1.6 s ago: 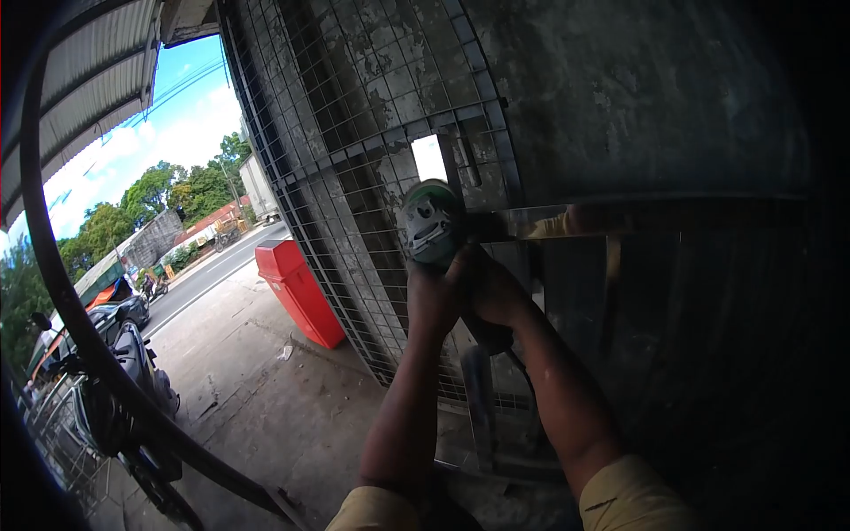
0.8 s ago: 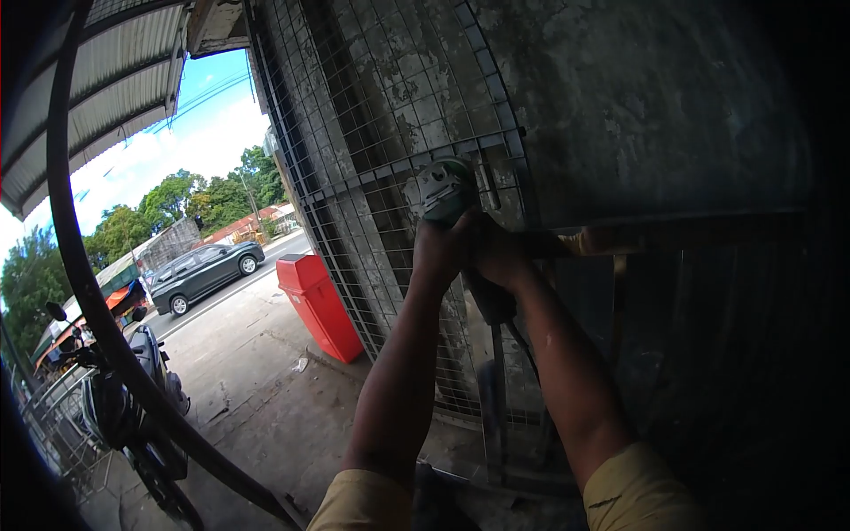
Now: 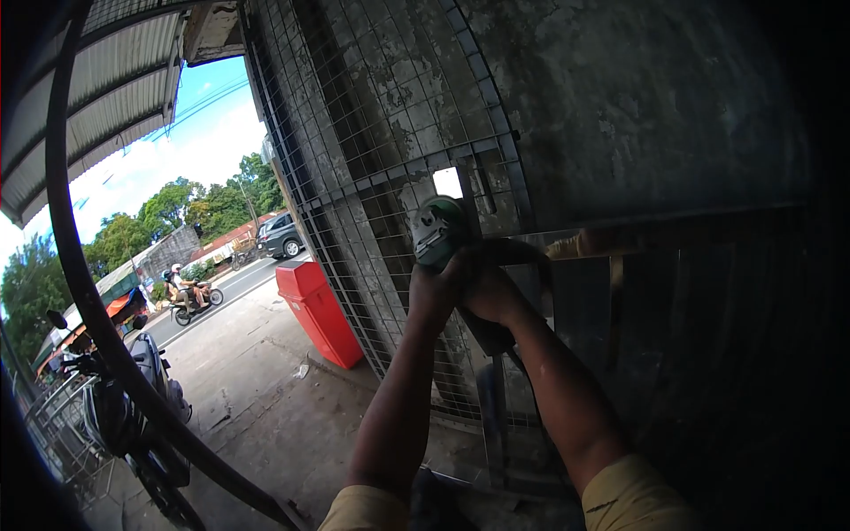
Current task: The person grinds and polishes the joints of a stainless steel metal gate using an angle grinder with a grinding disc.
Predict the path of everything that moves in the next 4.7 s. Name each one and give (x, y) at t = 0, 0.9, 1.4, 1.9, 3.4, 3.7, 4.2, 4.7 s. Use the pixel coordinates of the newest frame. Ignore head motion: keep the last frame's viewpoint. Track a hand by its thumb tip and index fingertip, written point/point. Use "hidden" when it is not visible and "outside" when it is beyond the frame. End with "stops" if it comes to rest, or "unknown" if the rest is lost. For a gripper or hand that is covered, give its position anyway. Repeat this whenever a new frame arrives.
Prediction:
teal angle grinder with buffing disc: (454, 263) (452, 244) (455, 285) (454, 285) (455, 285) (471, 330) (464, 312) (460, 303)
left hand: (461, 245)/(459, 253) (460, 226)/(460, 235) (461, 273)/(462, 275) (461, 272)/(460, 271) (466, 284)/(466, 283) (489, 326)/(484, 319) (485, 302)/(466, 302) (484, 298)/(467, 298)
right hand: (449, 284)/(454, 256) (445, 265)/(453, 237) (452, 307)/(462, 277) (455, 303)/(462, 279) (459, 317)/(468, 290) (477, 354)/(481, 328) (470, 338)/(473, 308) (465, 335)/(469, 308)

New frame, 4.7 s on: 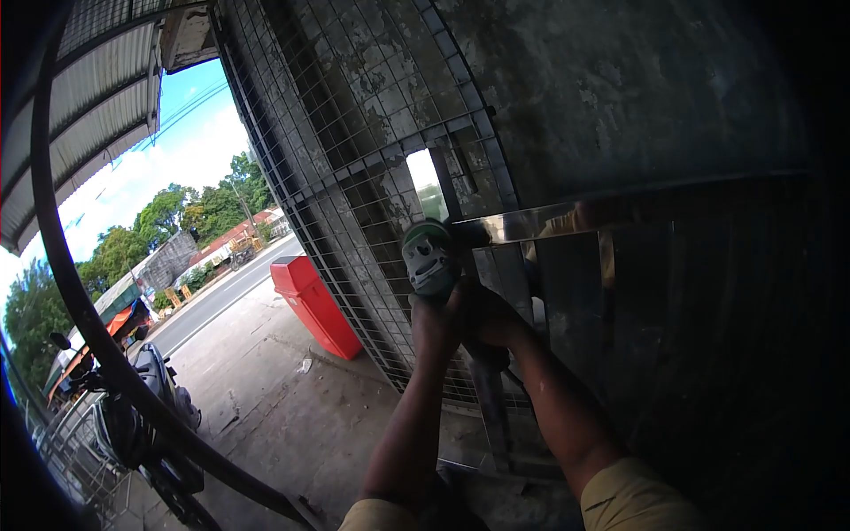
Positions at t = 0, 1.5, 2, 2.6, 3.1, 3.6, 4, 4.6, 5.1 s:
teal angle grinder with buffing disc: (442, 289) (438, 268) (442, 260) (453, 326) (453, 320) (452, 318) (454, 304) (541, 449) (614, 461)
left hand: (465, 283)/(450, 283) (455, 262)/(449, 260) (455, 254)/(452, 252) (473, 318)/(466, 316) (478, 318)/(457, 325) (479, 316)/(449, 326) (474, 305)/(453, 313) (558, 457)/(540, 463) (596, 504)/(595, 451)
right hand: (451, 322)/(453, 294) (444, 298)/(444, 273) (445, 292)/(447, 261) (468, 351)/(466, 323) (469, 356)/(469, 322) (466, 350)/(467, 318) (466, 341)/(470, 311) (549, 466)/(553, 449) (618, 463)/(621, 439)

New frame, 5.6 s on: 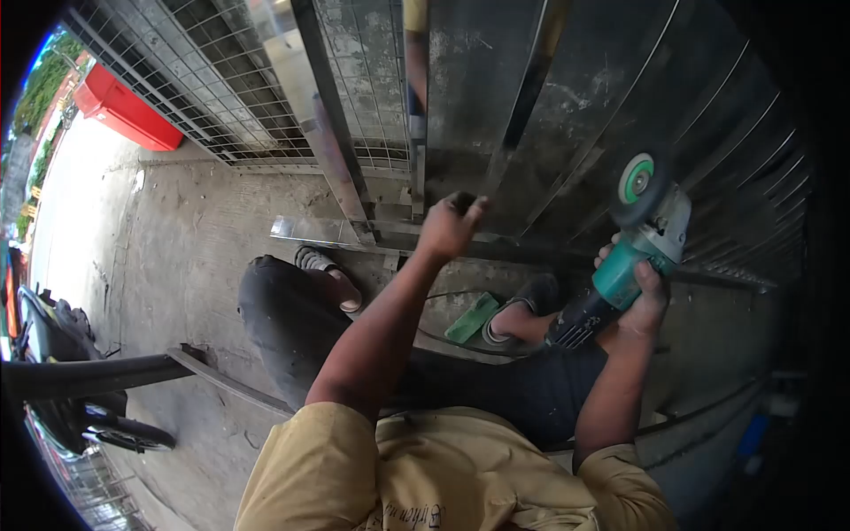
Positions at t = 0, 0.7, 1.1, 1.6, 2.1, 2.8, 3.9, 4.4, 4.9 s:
teal angle grinder with buffing disc: (624, 265) (640, 274) (583, 256) (422, 272) (354, 261) (333, 259) (348, 231) (337, 251) (367, 260)
green polishing compound bar: (471, 319) (471, 319) (470, 286) (296, 275) (304, 288) (295, 285) (333, 232) stops
left hand: (485, 211)/(474, 218) (474, 331)/(469, 300) (472, 303)/(481, 273) (262, 259)/(309, 238) (268, 263)/(304, 264) (262, 254)/(289, 263) (343, 262)/(349, 255) (370, 318)/(366, 267) (369, 248)/(375, 266)
right hand: (642, 263)/(625, 231) (639, 281)/(635, 243) (594, 271)/(590, 229) (405, 279)/(424, 192) (327, 263)/(348, 211) (307, 264)/(329, 217) (344, 213)/(343, 210) (346, 287)/(326, 254) (374, 285)/(381, 255)

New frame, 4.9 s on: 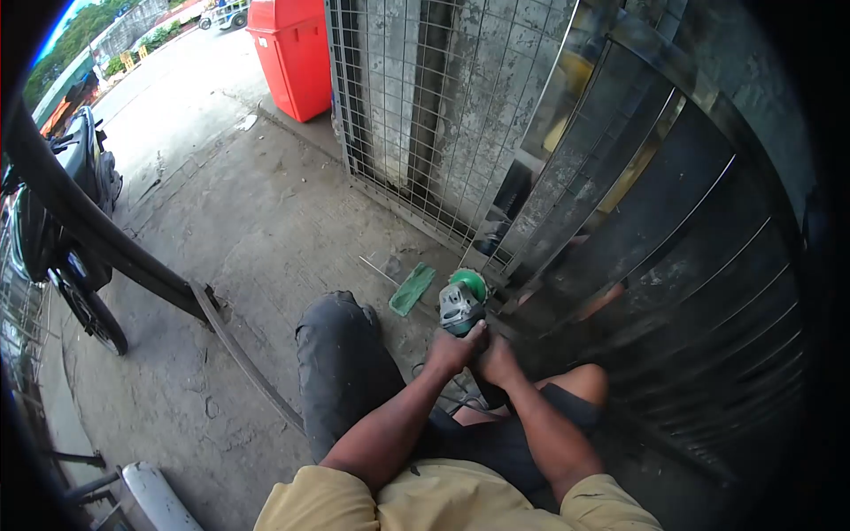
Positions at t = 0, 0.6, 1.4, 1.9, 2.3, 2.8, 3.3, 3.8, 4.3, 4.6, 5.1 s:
teal angle grinder with buffing disc: (469, 329) (474, 336) (481, 312) (480, 297) (488, 281) (484, 268) (508, 259) (488, 291) (488, 290) (512, 248) (517, 195)
left hand: (483, 322)/(468, 337) (475, 311)/(465, 340) (483, 295)/(483, 305) (478, 285)/(483, 294) (489, 272)/(486, 283) (489, 259)/(485, 271) (521, 260)/(495, 257) (509, 293)/(499, 286) (509, 290)/(500, 289) (540, 257)/(500, 247) (549, 210)/(507, 200)
right hand: (465, 351)/(479, 331) (464, 360)/(485, 340) (473, 340)/(495, 315) (476, 330)/(498, 302) (478, 320)/(503, 296) (477, 306)/(502, 281) (496, 298)/(519, 264) (495, 316)/(508, 298) (501, 318)/(513, 300) (516, 279)/(526, 261) (525, 238)/(534, 216)

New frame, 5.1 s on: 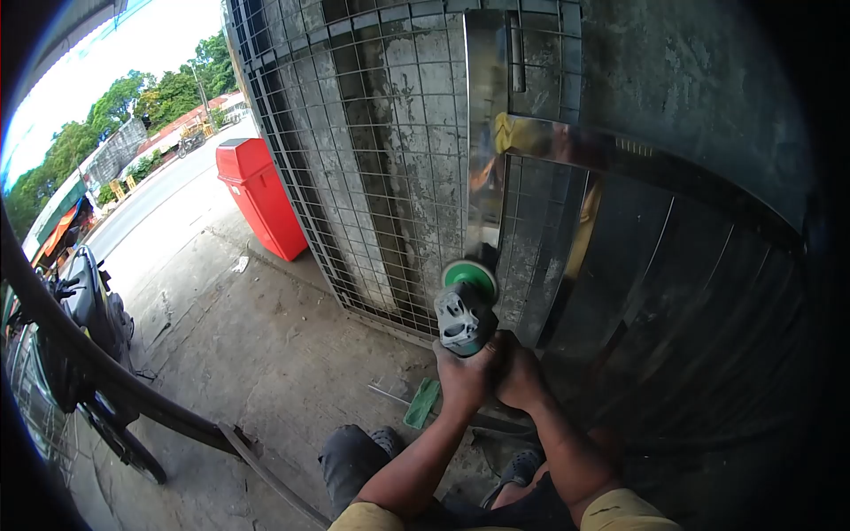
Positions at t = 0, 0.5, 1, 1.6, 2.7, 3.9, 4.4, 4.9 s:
teal angle grinder with buffing disc: (469, 331) (464, 307) (471, 297) (477, 275) (470, 223) (484, 186) (495, 206) (486, 202)
left hand: (497, 339)/(464, 335) (499, 320)/(460, 316) (507, 314)/(463, 307) (511, 300)/(469, 285) (504, 249)/(465, 235) (507, 215)/(458, 197) (529, 227)/(468, 215) (537, 225)/(463, 214)
right hand: (484, 365)/(490, 342) (479, 349)/(487, 325) (481, 343)/(491, 317) (484, 329)/(494, 299) (473, 286)/(489, 250) (467, 249)/(490, 211) (475, 261)/(501, 219) (472, 256)/(493, 211)

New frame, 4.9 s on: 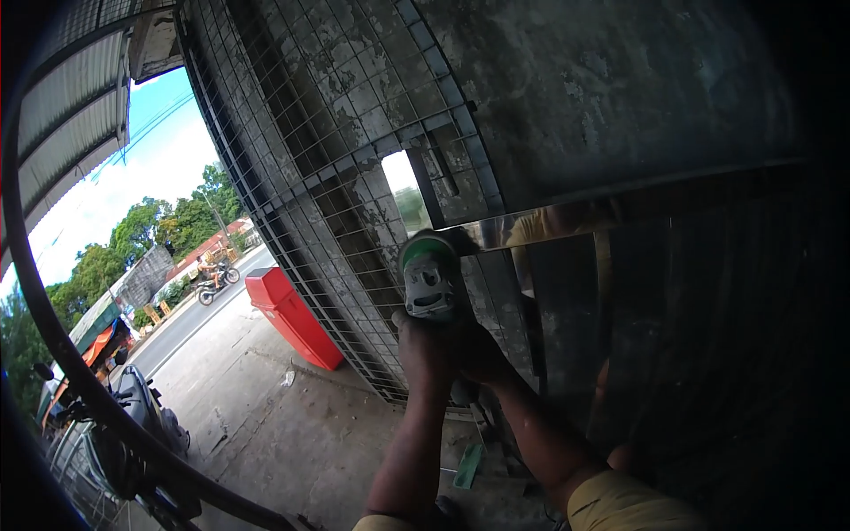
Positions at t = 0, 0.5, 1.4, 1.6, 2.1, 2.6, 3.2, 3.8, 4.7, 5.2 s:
teal angle grinder with buffing disc: (433, 301) (566, 274) (517, 290) (565, 300) (508, 465) (522, 465) (515, 426) (512, 441) (503, 383) (498, 370)
left hand: (468, 308)/(417, 315) (577, 294)/(535, 289) (541, 307)/(487, 309) (582, 325)/(526, 321) (533, 501)/(508, 481) (538, 490)/(523, 483) (533, 459)/(518, 455) (528, 469)/(516, 464) (523, 405)/(515, 414) (517, 389)/(515, 399)
right hand: (433, 341)/(448, 303) (535, 317)/(559, 280) (501, 330)/(518, 294) (547, 338)/(562, 302) (510, 465)/(504, 459) (515, 449)/(520, 446) (508, 412)/(520, 399) (503, 424)/(525, 424) (488, 345)/(494, 344) (479, 325)/(484, 323)

